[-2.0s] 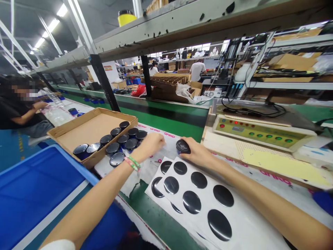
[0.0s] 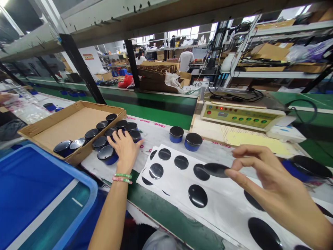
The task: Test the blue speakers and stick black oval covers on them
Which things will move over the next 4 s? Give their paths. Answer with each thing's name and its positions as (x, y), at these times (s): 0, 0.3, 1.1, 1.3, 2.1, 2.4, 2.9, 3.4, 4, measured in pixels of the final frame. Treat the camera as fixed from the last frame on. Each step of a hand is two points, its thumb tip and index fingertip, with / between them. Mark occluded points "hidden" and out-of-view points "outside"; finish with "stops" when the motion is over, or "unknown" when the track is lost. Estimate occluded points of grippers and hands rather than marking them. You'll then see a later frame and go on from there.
blue speaker with black top: (135, 137) (162, 158) (184, 189) (184, 189) (186, 185) (205, 166) (219, 147) stops
blue speaker with black top: (108, 155) (108, 155) (108, 155) (108, 155) (108, 155) (108, 155) (174, 171) (175, 172) (176, 173)
black oval cover: (216, 169) (204, 162) (186, 186) (186, 186) (187, 183) (209, 161) (221, 145) stops
left hand: (141, 138)/(131, 133) (165, 164)/(156, 147) (189, 198)/(178, 171) (189, 198)/(178, 171) (191, 198)/(183, 170) (140, 161)/(128, 146) (177, 173)/(169, 154) (183, 177)/(176, 157) (183, 178)/(172, 156)
right hand: (230, 170)/(230, 171) (208, 151)/(210, 162) (190, 170)/(196, 182) (189, 171)/(197, 183) (189, 178)/(188, 165) (202, 170)/(197, 149) (209, 202)/(195, 199) (207, 202)/(190, 191) (206, 190)/(206, 197)

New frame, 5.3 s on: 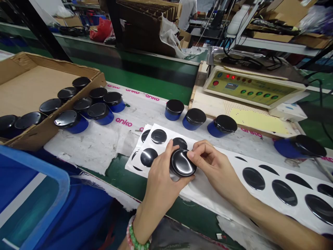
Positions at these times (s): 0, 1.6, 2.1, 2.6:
blue speaker with black top: (182, 165) (159, 110) stops
blue speaker with black top: (114, 101) (117, 101) (207, 177) (206, 184)
black oval cover: (183, 162) (158, 106) stops
black oval cover: hidden hidden (289, 225) (289, 199)
left hand: (191, 174)/(173, 138) (119, 105)/(118, 96) (210, 185)/(206, 162) (212, 197)/(200, 159)

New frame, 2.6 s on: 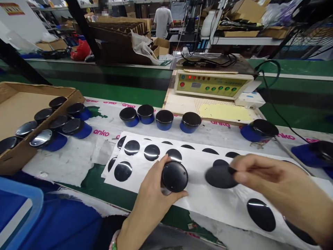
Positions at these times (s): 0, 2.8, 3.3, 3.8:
blue speaker with black top: (174, 178) (112, 123) stops
blue speaker with black top: (76, 128) (71, 123) (177, 176) (178, 178)
black oval cover: (222, 176) (110, 120) stops
black oval cover: (221, 164) (220, 173) (233, 179) hidden
left hand: (181, 189)/(167, 155) (95, 123)/(71, 113) (180, 179)/(182, 158) (185, 194)/(164, 156)
right hand: (221, 172)/(229, 176) (236, 173)/(214, 172) (237, 177)/(224, 177) unknown

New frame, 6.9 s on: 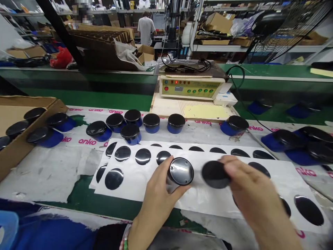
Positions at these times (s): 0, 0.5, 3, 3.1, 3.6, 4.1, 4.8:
blue speaker with black top: (181, 172) (181, 173) (155, 137) stops
blue speaker with black top: (44, 137) (44, 137) (174, 171) stops
black oval cover: (210, 170) (182, 171) (155, 134) stops
black oval cover: (243, 200) (243, 200) hidden (213, 171) (178, 170) stops
left hand: (183, 183)/(173, 157) (184, 183)/(172, 157) (181, 181)/(176, 156) (181, 181)/(178, 158) (182, 182)/(158, 148) (182, 181)/(160, 148) (180, 180)/(168, 152)

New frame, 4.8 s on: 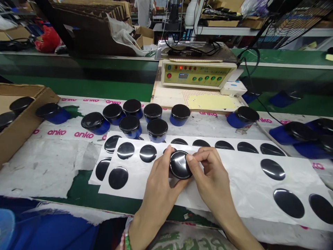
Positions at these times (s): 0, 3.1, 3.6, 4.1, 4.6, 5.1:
blue speaker with black top: (180, 166) (137, 143) stops
blue speaker with black top: (52, 113) (196, 180) (192, 178) (188, 176) (192, 177) (191, 177)
black oval cover: (181, 164) (136, 141) stops
black oval cover: (273, 169) (318, 183) (327, 195) (205, 183) (195, 178) (195, 177)
left hand: (185, 175)/(172, 146) (195, 177)/(202, 162) (191, 187)/(182, 156) (191, 188)/(185, 161) (195, 189)/(185, 159) (196, 188)/(185, 159)
right hand: (189, 155)/(192, 163) (281, 177)/(287, 175) (318, 188)/(332, 189) (209, 165)/(205, 175) (202, 162)/(201, 171) (203, 164)/(202, 172)

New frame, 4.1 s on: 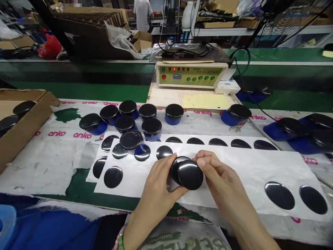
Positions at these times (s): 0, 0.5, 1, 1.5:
black oval cover: (190, 174) (185, 171) stops
left hand: (183, 183)/(177, 157) (187, 184)/(177, 155) (188, 183)/(177, 155) (185, 182)/(188, 158)
right hand: (199, 159)/(196, 170) (193, 157)/(192, 166) (193, 159)/(194, 167) (192, 159)/(196, 156)

